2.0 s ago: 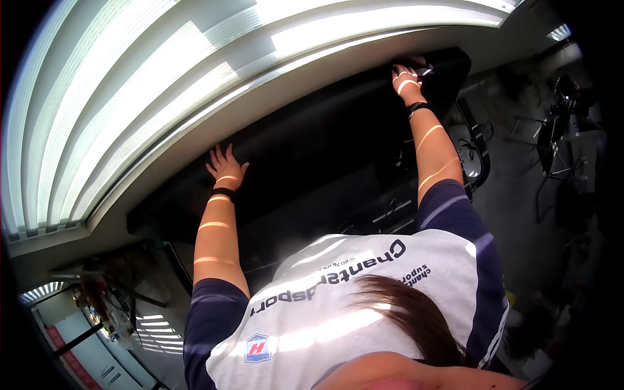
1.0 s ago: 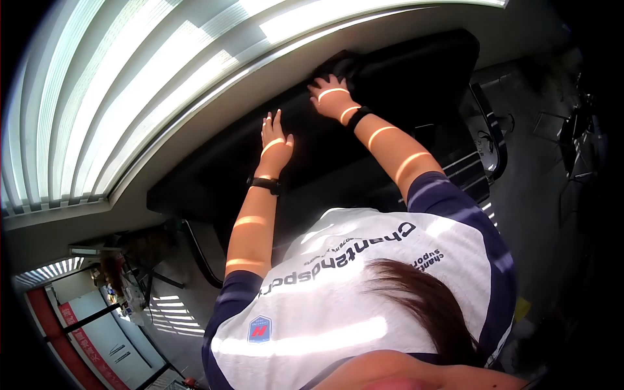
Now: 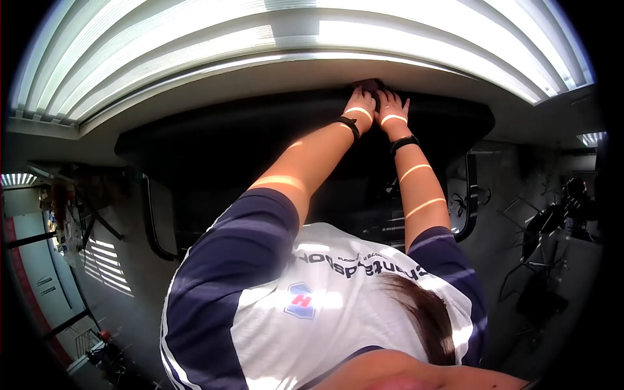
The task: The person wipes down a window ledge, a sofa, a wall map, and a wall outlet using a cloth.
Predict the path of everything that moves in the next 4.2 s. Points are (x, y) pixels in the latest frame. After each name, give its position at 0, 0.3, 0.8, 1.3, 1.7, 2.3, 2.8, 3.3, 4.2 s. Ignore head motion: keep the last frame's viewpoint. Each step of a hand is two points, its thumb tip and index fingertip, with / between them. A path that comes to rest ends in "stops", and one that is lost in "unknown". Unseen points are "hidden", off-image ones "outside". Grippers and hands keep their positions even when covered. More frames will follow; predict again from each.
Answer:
gray and purple cloth: (371, 90) (338, 88) (248, 96) (468, 105) (379, 89) (472, 103) (393, 91) (405, 93) (391, 90)
left hand: (371, 115)/(368, 99) (280, 125)/(280, 95) (238, 127)/(233, 101) stops
right hand: (374, 110)/(379, 90) (327, 109)/(338, 98) (249, 119)/(246, 105) (461, 115)/(464, 107) (377, 108)/(376, 98) (458, 108)/(462, 104) (395, 105)/(398, 101) (403, 103)/(410, 97) (370, 101)/(373, 97)

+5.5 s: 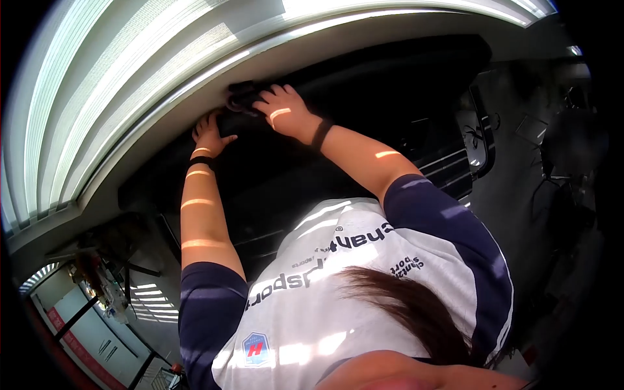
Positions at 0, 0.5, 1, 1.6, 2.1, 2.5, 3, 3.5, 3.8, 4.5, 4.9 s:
gray and purple cloth: (246, 97) (362, 50) (277, 94) (338, 70) (274, 95) (271, 96) (300, 250) (293, 330) (317, 362) (399, 372) (446, 370)
left hand: (234, 137)/(217, 111) (233, 137)/(217, 110) (271, 117)/(266, 84) (315, 87)/(312, 76) (256, 118)/(248, 103) (263, 113)/(254, 102) (295, 261)/(291, 251) (293, 339)/(286, 334) (308, 364)/(303, 363) (389, 373)/(395, 373) (451, 369)/(455, 370)
right hand: (272, 110)/(265, 102) (362, 68)/(362, 61) (293, 106)/(277, 99) (354, 93)/(342, 76) (300, 106)/(291, 99) (301, 106)/(289, 100) (314, 243)/(305, 240) (312, 334)/(304, 332) (333, 357)/(326, 357) (405, 372)/(407, 372) (444, 368)/(448, 368)

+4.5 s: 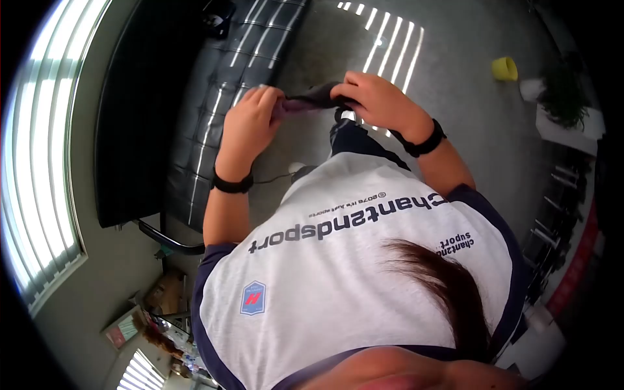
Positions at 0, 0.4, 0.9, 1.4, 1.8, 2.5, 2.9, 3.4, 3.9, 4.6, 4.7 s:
gray and purple cloth: (310, 99) (447, 50) (433, 22) outside outside outside hidden hidden hidden hidden hidden
left hand: (278, 111)/(279, 98) (427, 23)/(438, 18) (414, 13)/(421, 7) outside outside outside unknown
right hand: (350, 102)/(338, 93) (460, 69)/(457, 55) (443, 36)/(438, 24) outside outside outside unknown

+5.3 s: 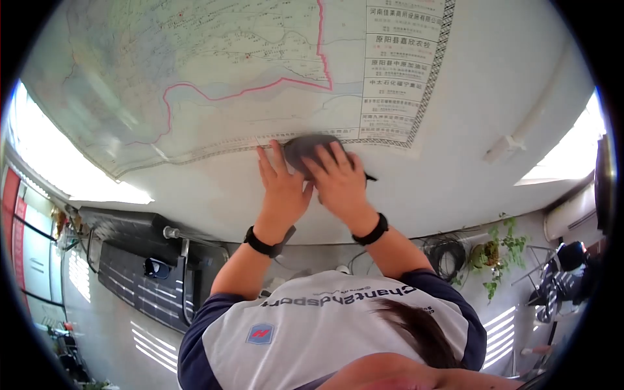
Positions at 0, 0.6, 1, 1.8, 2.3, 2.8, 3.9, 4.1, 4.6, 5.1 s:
gray and purple cloth: (314, 154) (272, 139) (415, 95) (344, 145) (402, 62) (198, 106) (373, 120) (386, 167) (431, 229) (400, 131)
left hand: (309, 181)/(306, 152) (296, 194)/(302, 170) (295, 197)/(304, 179) (308, 197)/(315, 176) (243, 161)/(228, 130) (193, 156)/(165, 133) (256, 169)/(234, 138) (300, 177)/(302, 145) (387, 182)/(409, 156) (335, 193)/(352, 167)
right hand: (320, 172)/(311, 153) (271, 161)/(254, 140) (397, 125)/(404, 92) (343, 172)/(337, 142) (384, 99)/(391, 53) (218, 136)/(195, 111) (358, 152)/(368, 122) (373, 193)/(387, 163) (416, 252)/(434, 228) (391, 161)/(391, 128)

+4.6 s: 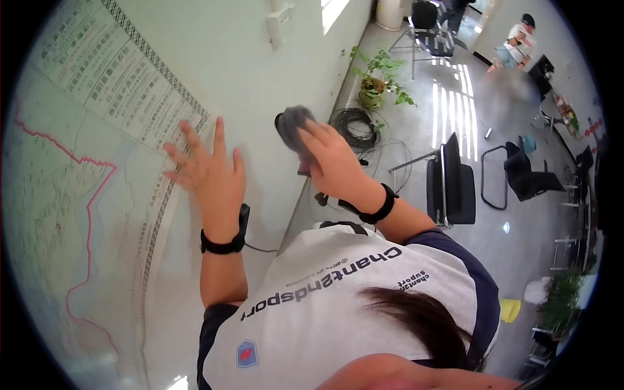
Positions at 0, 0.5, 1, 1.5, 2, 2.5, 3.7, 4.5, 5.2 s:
gray and purple cloth: (297, 132) (190, 118) (209, 131) (286, 9) outside (278, 10) (282, 69) (278, 80) (266, 78)
left hand: (232, 154)/(217, 120) (219, 210)/(202, 181) (214, 215)/(201, 191) (208, 206)/(202, 188) (204, 207)/(202, 188) (205, 207)/(202, 187) (233, 251)/(235, 242) (241, 241)/(243, 233) (390, 345)/(328, 322)
right hand: (313, 156)/(296, 128) (213, 140)/(181, 125) (226, 146)/(206, 136) (295, 29)/(284, 5) outside (288, 17)/(279, 10) (280, 66)/(283, 47) (283, 76)/(280, 55) (268, 78)/(263, 53)

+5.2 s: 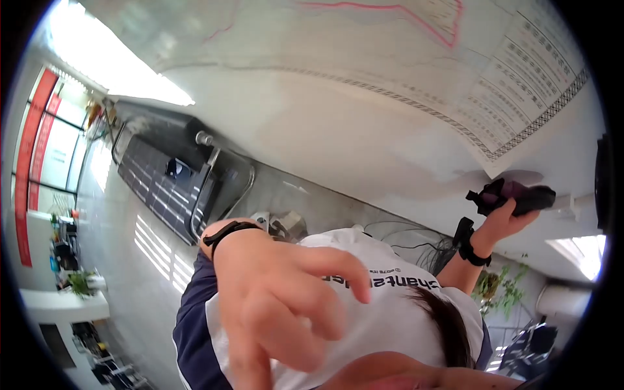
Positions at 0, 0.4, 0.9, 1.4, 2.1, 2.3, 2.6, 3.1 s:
gray and purple cloth: (512, 198) (450, 200) (285, 355) (231, 365) (188, 358) (178, 328) (180, 262) (185, 204)
left hand: (272, 387)/(314, 375) outside outside (302, 389)/(299, 383) outside outside/(247, 388) (209, 363)/(210, 360) (159, 340)/(162, 339)
right hand: (513, 201)/(534, 193) (450, 204)/(482, 181) (306, 361)/(262, 341) (256, 363)/(230, 367) (196, 357)/(188, 359) (187, 332)/(181, 330) (185, 268)/(181, 262) (189, 216)/(186, 206)

